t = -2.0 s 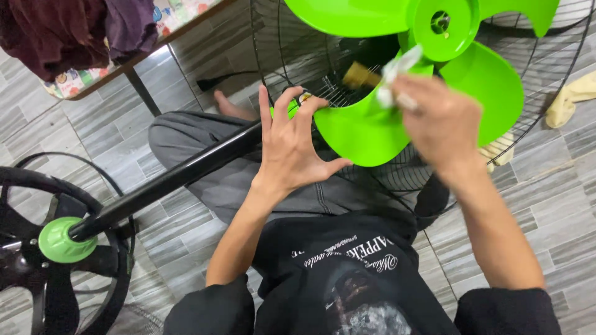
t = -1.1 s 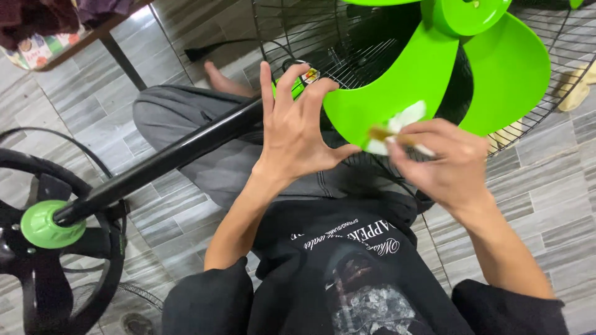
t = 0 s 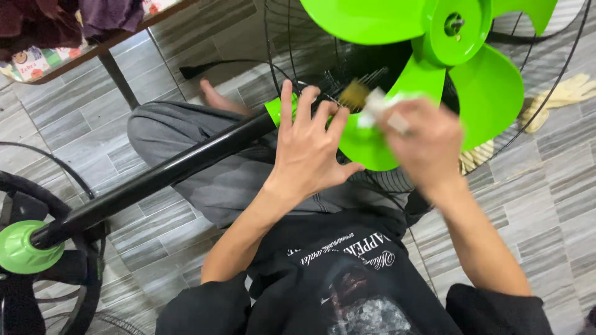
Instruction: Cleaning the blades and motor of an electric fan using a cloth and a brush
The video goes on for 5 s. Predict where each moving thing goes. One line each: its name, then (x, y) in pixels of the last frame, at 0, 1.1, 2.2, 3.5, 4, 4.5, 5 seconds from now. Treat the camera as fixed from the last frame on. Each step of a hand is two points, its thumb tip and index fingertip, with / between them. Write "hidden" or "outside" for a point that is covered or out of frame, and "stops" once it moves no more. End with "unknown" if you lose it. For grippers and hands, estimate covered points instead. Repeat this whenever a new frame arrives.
green five-blade fan propeller: (454, 25) (458, 22) (470, 28) (455, 42) stops
white wipe: (382, 108) (384, 115) (460, 157) (390, 150) (407, 158) (418, 151) (429, 133)
small yellow brush: (374, 107) (370, 118) (444, 172) (364, 172) (381, 175) (388, 160) (403, 136)
left hand: (359, 160)/(345, 114) (363, 160)/(347, 112) (340, 141)/(353, 88) (377, 97)/(379, 24) stops
right hand: (386, 117)/(389, 109) (394, 132)/(390, 121) (451, 175)/(460, 161) (408, 154)/(394, 149) (425, 154)/(416, 155) (432, 150)/(425, 146) (431, 138)/(432, 134)

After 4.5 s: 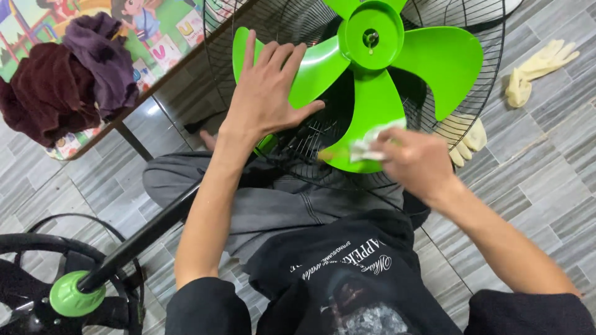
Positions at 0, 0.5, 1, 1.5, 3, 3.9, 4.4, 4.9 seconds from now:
green five-blade fan propeller: (371, 39) (370, 36) (369, 39) (368, 38) (381, 50) (372, 54) stops
white wipe: (377, 140) (381, 122) (342, 154) (313, 143) (432, 109) (389, 121) (472, 104) (418, 87)
small yellow brush: (352, 155) (359, 130) (336, 175) (303, 149) (416, 128) (371, 142) (484, 102) (424, 69)
left hand: (321, 102)/(302, 41) (322, 102)/(301, 41) (300, 98)/(303, 39) (291, 98)/(299, 38) (285, 40)/outside (348, 35)/(339, 10) (349, 30)/(341, 7) (355, 19)/outside
right hand: (390, 137)/(381, 135) (385, 126)/(383, 122) (361, 164)/(343, 151) (340, 142)/(333, 137) (443, 129)/(430, 113) (395, 136)/(393, 116) (474, 115)/(479, 97) (430, 89)/(428, 82)

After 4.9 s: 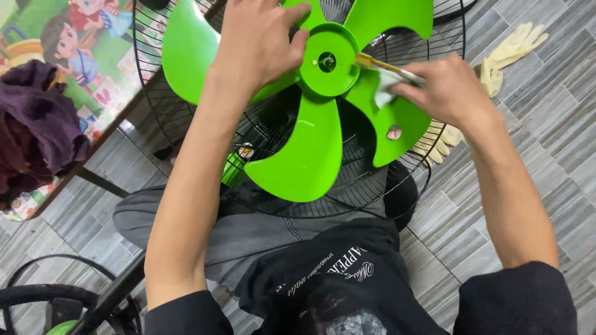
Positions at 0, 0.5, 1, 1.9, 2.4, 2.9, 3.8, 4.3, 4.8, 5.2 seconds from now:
white wipe: (386, 88) (400, 122) (429, 64) (319, 130) (346, 128) (383, 143) (383, 105) (404, 101) (456, 69) outside
small yellow brush: (389, 69) (403, 102) (436, 52) (300, 155) (336, 139) (371, 162) (363, 128) (386, 117) (460, 55) outside
left hand: (304, 32)/(303, 9) (310, 25)/(309, 23) unknown
right hand: (398, 90)/(396, 81) (407, 126)/(408, 116) (435, 73)/(430, 57) (329, 139)/(317, 140) (367, 137)/(351, 122) (399, 153)/(379, 145) (386, 107)/(374, 101) (406, 110)/(395, 103) (461, 77)/(459, 69) outside

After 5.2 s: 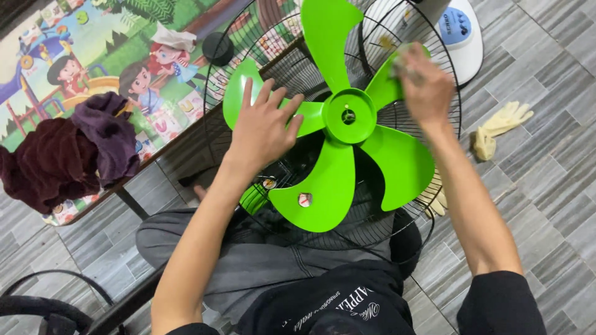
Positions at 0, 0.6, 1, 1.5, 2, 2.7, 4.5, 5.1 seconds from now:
green five-blade fan propeller: (349, 117) (343, 117) (343, 120) (348, 120) (347, 122) (314, 133) (314, 133) (366, 128)
white wipe: (400, 63) (398, 64) (410, 56) (409, 56) (321, 47) (331, 92) (143, 141) (143, 141)
small yellow brush: (399, 56) (402, 46) (427, 41) (427, 43) (318, 34) hidden hidden (178, 102)
purple cloth: (107, 135) (107, 135) (107, 135) (107, 135) (107, 135) (107, 135) hidden (372, 137)
left hand: (300, 116)/(297, 95) (297, 116)/(294, 94) (298, 119)/(294, 98) (300, 123)/(297, 100) (285, 125)/(288, 95) (294, 125)/(283, 86) (28, 128)/outside (325, 150)/(314, 104)
right hand: (400, 60)/(397, 58) (396, 59)/(401, 52) (406, 58)/(413, 59) (403, 54)/(414, 58) (325, 53)/(323, 46) (357, 86)/(348, 71) unknown

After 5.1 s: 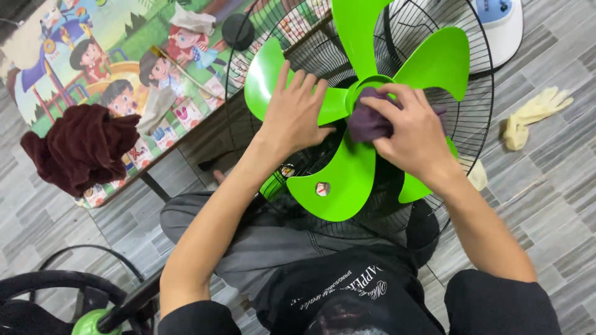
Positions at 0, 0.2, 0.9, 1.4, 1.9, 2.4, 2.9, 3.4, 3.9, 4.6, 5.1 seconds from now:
green five-blade fan propeller: (371, 106) (375, 107) (373, 109) (374, 103) (372, 110) (375, 114) (373, 112) (369, 114) (366, 115) stops
purple cloth: (377, 116) (436, 140) (390, 126) (396, 121) (395, 108) (388, 127) (396, 109) (397, 129) (383, 117) (392, 112) (380, 128)
left hand: (328, 129)/(318, 80) (319, 121)/(323, 82) (315, 117)/(319, 88) (312, 119)/(321, 83) (307, 121)/(322, 82) (313, 120)/(320, 90) stops
right hand: (380, 132)/(367, 100) (436, 125)/(440, 104) (374, 142)/(376, 128) (352, 120)/(357, 103) (401, 100)/(397, 99) (384, 148)/(380, 136) (402, 108)/(399, 103) (398, 123)/(394, 123) (396, 127)/(383, 108) (400, 115)/(394, 111) (392, 144)/(382, 132)

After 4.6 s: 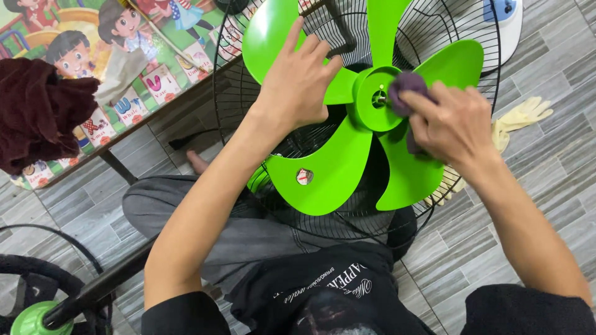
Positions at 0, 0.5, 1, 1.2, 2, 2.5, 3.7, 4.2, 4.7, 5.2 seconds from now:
green five-blade fan propeller: (380, 100) (380, 99) (379, 100) (379, 99) (380, 100) (378, 100) (369, 101) (366, 105) stops
purple cloth: (410, 98) (397, 115) (400, 99) (396, 111) (399, 112) (395, 81) (379, 80) (401, 106) (399, 110) (407, 112)
left hand: (317, 91)/(326, 66) (318, 94)/(325, 64) (319, 93)/(323, 66) (318, 93)/(323, 67) (318, 95)/(324, 66) (317, 96)/(324, 67) (306, 102)/(324, 60) (297, 99)/(323, 63) stops
right hand: (414, 101)/(408, 96) (404, 133)/(393, 119) (405, 120)/(395, 102) (397, 137)/(381, 122) (395, 133)/(383, 125) (401, 78)/(392, 70) (383, 99)/(368, 83) (398, 128)/(387, 118) (367, 112)/(359, 82) (417, 125)/(404, 114)

